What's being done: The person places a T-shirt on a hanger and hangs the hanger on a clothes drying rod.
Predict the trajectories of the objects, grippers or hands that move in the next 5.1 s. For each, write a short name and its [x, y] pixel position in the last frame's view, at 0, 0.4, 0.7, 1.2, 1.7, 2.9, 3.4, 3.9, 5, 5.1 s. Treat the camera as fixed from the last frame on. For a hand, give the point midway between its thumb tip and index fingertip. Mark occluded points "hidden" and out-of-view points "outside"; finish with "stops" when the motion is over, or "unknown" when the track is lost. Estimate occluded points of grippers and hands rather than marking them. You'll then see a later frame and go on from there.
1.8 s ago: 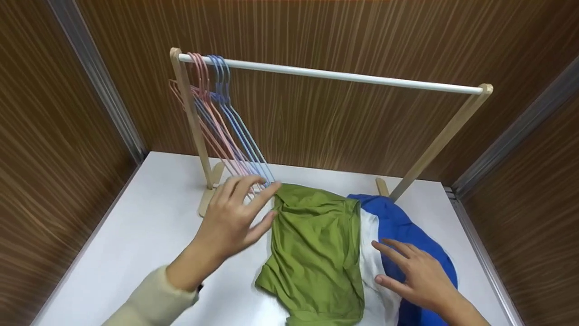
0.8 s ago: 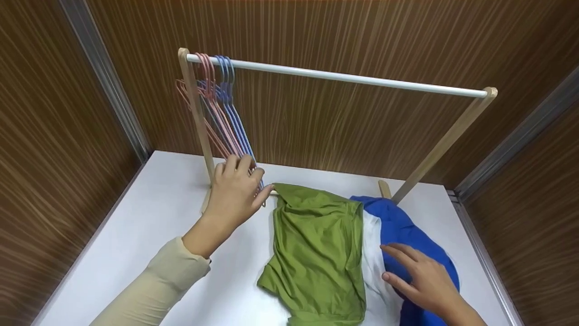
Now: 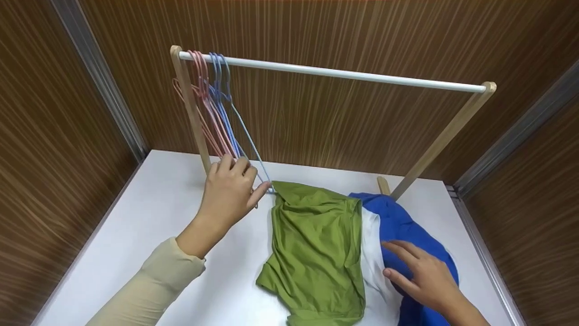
light blue hanger: [242, 133] [244, 129] [253, 127] [284, 124] [326, 140] [311, 208] [307, 216] [309, 235] stops
left hand: [264, 178] [265, 167] [268, 166] [288, 174] [298, 199] [281, 255] [279, 265] [267, 296] [274, 301] [274, 300]
right hand: [388, 255] [397, 262] [399, 264] [402, 265] [393, 260] [336, 263] [310, 265] [344, 206] [340, 194] [338, 194]

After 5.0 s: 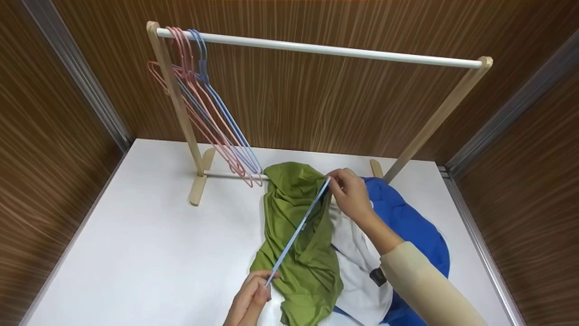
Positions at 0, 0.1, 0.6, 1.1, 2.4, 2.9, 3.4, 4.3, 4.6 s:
light blue hanger: [303, 222] [301, 220] [301, 213] [304, 216] [302, 211] [301, 214] [310, 214] [319, 222] [326, 221]
left hand: [270, 287] [269, 286] [276, 280] [288, 280] [285, 284] [287, 286] [298, 284] [311, 261] [314, 254]
right hand: [333, 177] [331, 177] [325, 176] [326, 182] [322, 162] [323, 187] [324, 175] [326, 178] [336, 170]

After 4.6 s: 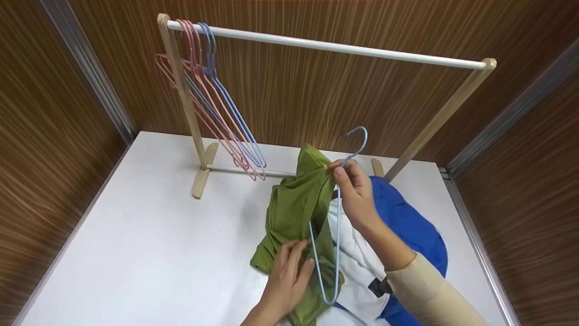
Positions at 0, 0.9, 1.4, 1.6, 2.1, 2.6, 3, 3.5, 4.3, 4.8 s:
light blue hanger: [327, 216] [338, 206] [334, 206] [329, 203] [326, 203] [311, 208] [302, 210] [305, 214] [303, 209] [309, 211]
left hand: [315, 248] [317, 280] [306, 275] [303, 261] [307, 251] [310, 236] [306, 242] [305, 249] [299, 251] [305, 246]
right hand: [339, 165] [359, 159] [352, 167] [347, 171] [339, 179] [313, 203] [323, 193] [327, 176] [339, 160] [324, 183]

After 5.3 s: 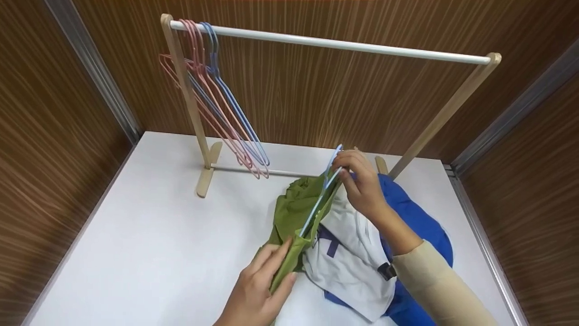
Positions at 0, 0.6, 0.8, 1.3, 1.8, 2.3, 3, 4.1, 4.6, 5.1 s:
light blue hanger: [320, 199] [332, 187] [335, 185] [329, 189] [310, 207] [298, 210] [302, 207] [301, 140] [288, 99] [278, 92]
green T-shirt: [298, 219] [296, 222] [297, 222] [295, 225] [295, 222] [294, 223] [294, 221] [295, 195] [289, 187] [283, 185]
left hand: [298, 253] [283, 271] [274, 269] [276, 275] [294, 252] [280, 256] [286, 258] [312, 208] [310, 145] [298, 125]
right hand: [340, 167] [355, 155] [359, 152] [353, 158] [334, 176] [354, 163] [337, 161] [312, 136] [290, 113] [277, 101]

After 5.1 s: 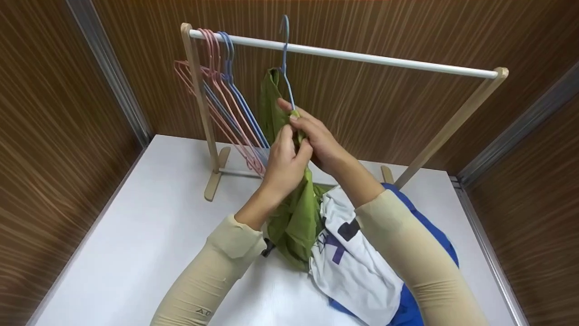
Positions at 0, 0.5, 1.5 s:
light blue hanger: [290, 100] [270, 103] [266, 104]
left hand: [309, 132] [292, 140] [257, 136]
right hand: [290, 108] [271, 115] [269, 124]

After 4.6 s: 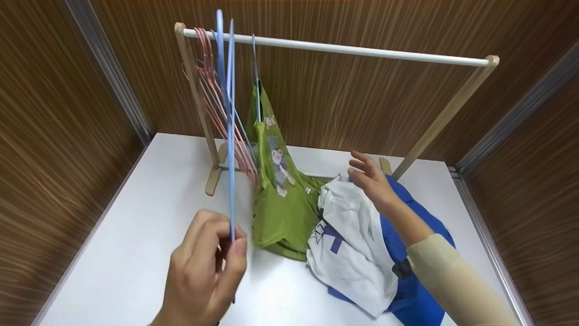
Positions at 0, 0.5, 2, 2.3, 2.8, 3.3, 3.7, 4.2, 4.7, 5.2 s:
light blue hanger: [231, 131] [286, 159] [310, 213] [309, 213] [303, 223] [307, 231] [307, 234] [311, 235] [310, 230] [310, 221]
white T-shirt: [352, 247] [352, 247] [357, 218] [346, 217] [338, 221] [338, 227] [339, 228] [338, 228] [337, 220] [341, 203]
left hand: [247, 235] [286, 252] [294, 267] [292, 270] [286, 275] [284, 280] [280, 288] [281, 295] [287, 285] [294, 272]
right hand: [355, 159] [375, 208] [336, 243] [307, 246] [340, 216] [345, 212] [348, 200] [349, 193] [342, 196] [338, 200]

